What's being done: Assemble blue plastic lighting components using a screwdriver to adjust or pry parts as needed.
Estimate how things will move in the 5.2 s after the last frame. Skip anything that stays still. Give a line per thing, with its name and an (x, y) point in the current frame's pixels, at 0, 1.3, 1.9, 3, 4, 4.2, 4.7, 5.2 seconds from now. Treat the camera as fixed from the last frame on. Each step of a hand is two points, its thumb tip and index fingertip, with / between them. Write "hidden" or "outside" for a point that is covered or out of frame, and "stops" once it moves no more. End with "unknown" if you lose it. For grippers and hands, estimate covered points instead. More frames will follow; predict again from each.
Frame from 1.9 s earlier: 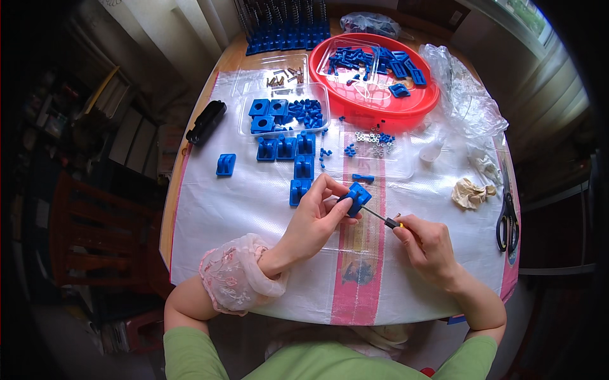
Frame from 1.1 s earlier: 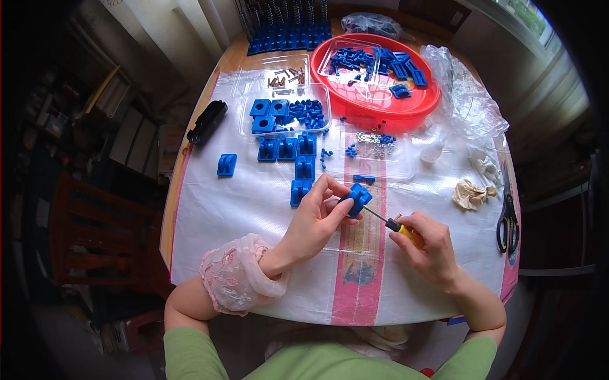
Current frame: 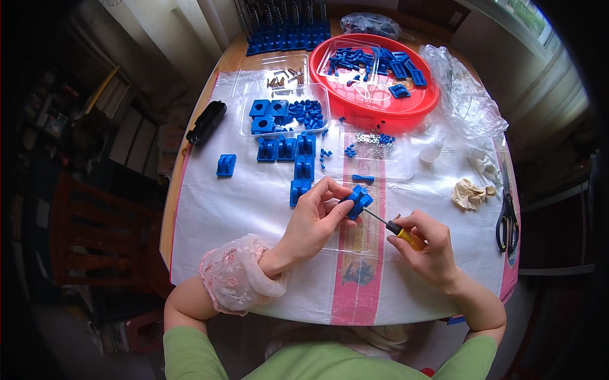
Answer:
left hand: (352, 203)/(351, 197) (354, 206)/(363, 183) (351, 198)/(353, 189) (355, 203)/(361, 185) (354, 204)/(351, 193) (353, 202)/(352, 194) (353, 204)/(355, 193) (353, 203)/(358, 190)
right hand: (393, 239)/(400, 226) (400, 234)/(406, 221) (400, 237)/(405, 222) (404, 232)/(407, 220) (403, 235)/(405, 226) stops

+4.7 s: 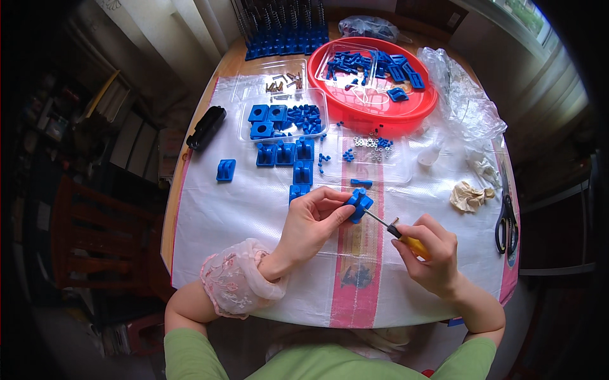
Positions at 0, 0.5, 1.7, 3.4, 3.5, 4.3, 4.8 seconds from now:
left hand: (351, 208)/(353, 198) (352, 207)/(356, 194) (353, 211)/(358, 195) (354, 215)/(361, 199) (354, 215)/(361, 199) (353, 220)/(360, 207) (354, 220)/(360, 210)
right hand: (398, 240)/(402, 231) (398, 239)/(403, 227) (398, 240)/(402, 231) (396, 243)/(399, 227) (396, 243)/(399, 227) (396, 245)/(391, 241) (396, 246)/(392, 241)

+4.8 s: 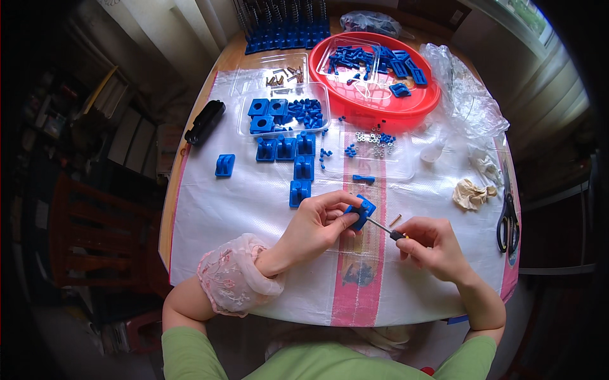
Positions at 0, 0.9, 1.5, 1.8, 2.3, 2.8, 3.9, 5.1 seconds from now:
blue plastic bracket with hinged arm: (361, 211) (361, 210) (361, 211) (360, 211) (363, 213) (365, 221) (348, 214) (355, 216)
left hand: (356, 217)/(362, 207) (354, 216)/(363, 205) (356, 217)/(363, 207) (356, 216)/(364, 205) (358, 219)/(366, 207) (364, 228)/(371, 212) (359, 224)/(359, 206) (365, 228)/(365, 210)
right hand: (399, 243)/(394, 238) (402, 237)/(394, 241) (396, 245)/(396, 237) (398, 238)/(390, 241) (398, 239)/(387, 243) (402, 234)/(404, 219) (400, 235)/(402, 223) (395, 241)/(397, 228)

